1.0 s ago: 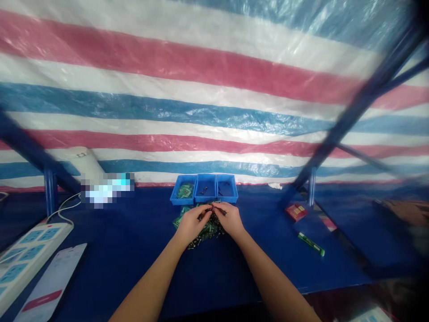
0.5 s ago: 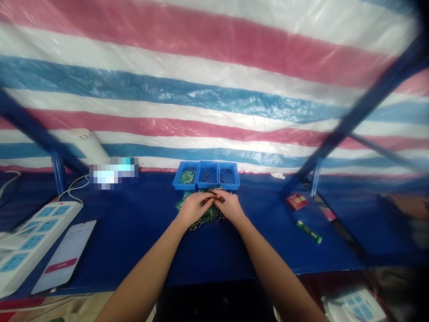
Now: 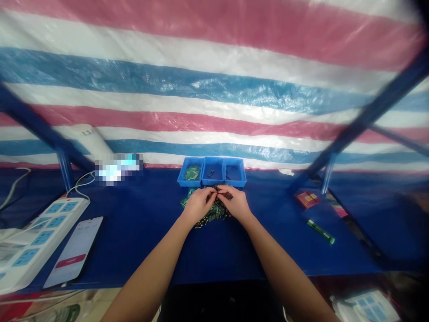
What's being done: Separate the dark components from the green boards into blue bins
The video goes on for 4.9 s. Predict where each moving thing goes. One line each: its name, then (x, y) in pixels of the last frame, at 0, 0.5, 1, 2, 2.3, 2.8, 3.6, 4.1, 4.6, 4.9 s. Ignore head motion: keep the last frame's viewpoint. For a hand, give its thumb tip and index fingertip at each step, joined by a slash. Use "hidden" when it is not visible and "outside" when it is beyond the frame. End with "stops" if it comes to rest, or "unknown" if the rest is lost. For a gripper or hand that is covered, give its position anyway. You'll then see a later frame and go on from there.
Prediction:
left hand: (215, 195)/(216, 194) (215, 194)/(217, 192) (216, 195)/(218, 194) (217, 195)/(218, 192) (217, 196)/(216, 183) (218, 196)/(215, 195) stops
right hand: (220, 195)/(217, 187) (221, 194)/(218, 192) (221, 191)/(220, 187) (222, 190)/(221, 186) (221, 192)/(219, 187) (221, 193)/(220, 185) (222, 193)/(223, 188) (229, 186)/(231, 184) (235, 182)/(234, 181) (232, 185)/(231, 183)

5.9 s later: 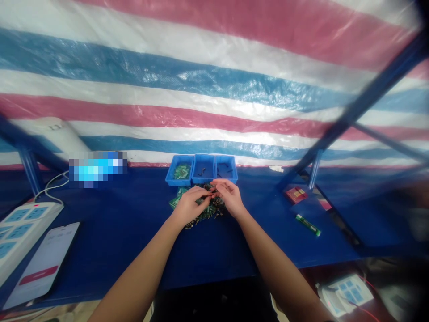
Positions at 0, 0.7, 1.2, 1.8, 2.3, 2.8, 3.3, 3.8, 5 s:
left hand: (209, 198)/(213, 197) (209, 201)/(213, 200) (208, 207)/(211, 206) (206, 199)/(207, 200) (207, 198)/(207, 199) (207, 197)/(207, 198) (207, 197)/(207, 199) (206, 197)/(207, 198) (205, 190)/(204, 188)

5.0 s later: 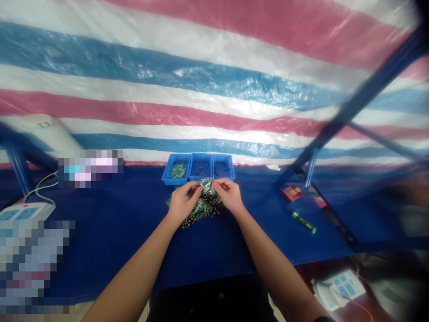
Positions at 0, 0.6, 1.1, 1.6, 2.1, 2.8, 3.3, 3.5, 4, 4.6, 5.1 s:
right hand: (214, 184)/(214, 184) (215, 183)/(214, 185) (216, 184)/(216, 181) (219, 183)/(220, 178) (225, 181)/(226, 173) (229, 179)/(226, 177) (230, 177)/(226, 177) (225, 178)/(223, 178) (216, 183)/(215, 180) (214, 184)/(213, 184) (211, 189)/(210, 186)

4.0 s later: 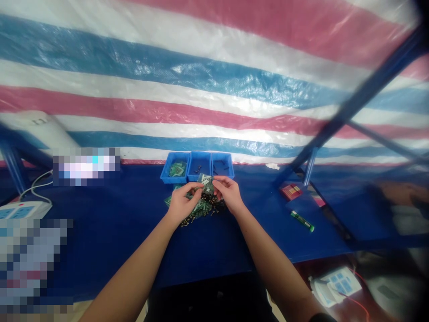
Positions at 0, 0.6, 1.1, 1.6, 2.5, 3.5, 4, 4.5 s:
small clear bag with green board: (207, 183) (206, 185) (204, 181) (188, 170) (178, 168) hidden hidden hidden
small clear bag with green board: hidden hidden hidden hidden (213, 187) (208, 184) (206, 183) (205, 182)
left hand: (201, 191)/(202, 188) (199, 189)/(199, 184) (200, 189)/(197, 186) (186, 180)/(184, 179) (188, 184)/(191, 181) (195, 187)/(197, 184) (199, 187)/(198, 181) (199, 185)/(195, 179)

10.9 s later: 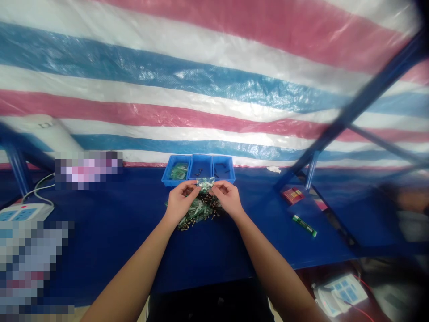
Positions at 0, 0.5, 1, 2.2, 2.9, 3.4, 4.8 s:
left hand: (200, 189)/(198, 184) (196, 189)/(198, 187) (199, 190)/(199, 189) (201, 194)/(203, 191) (199, 192)/(199, 183) (202, 193)/(201, 185) (204, 194)/(203, 186)

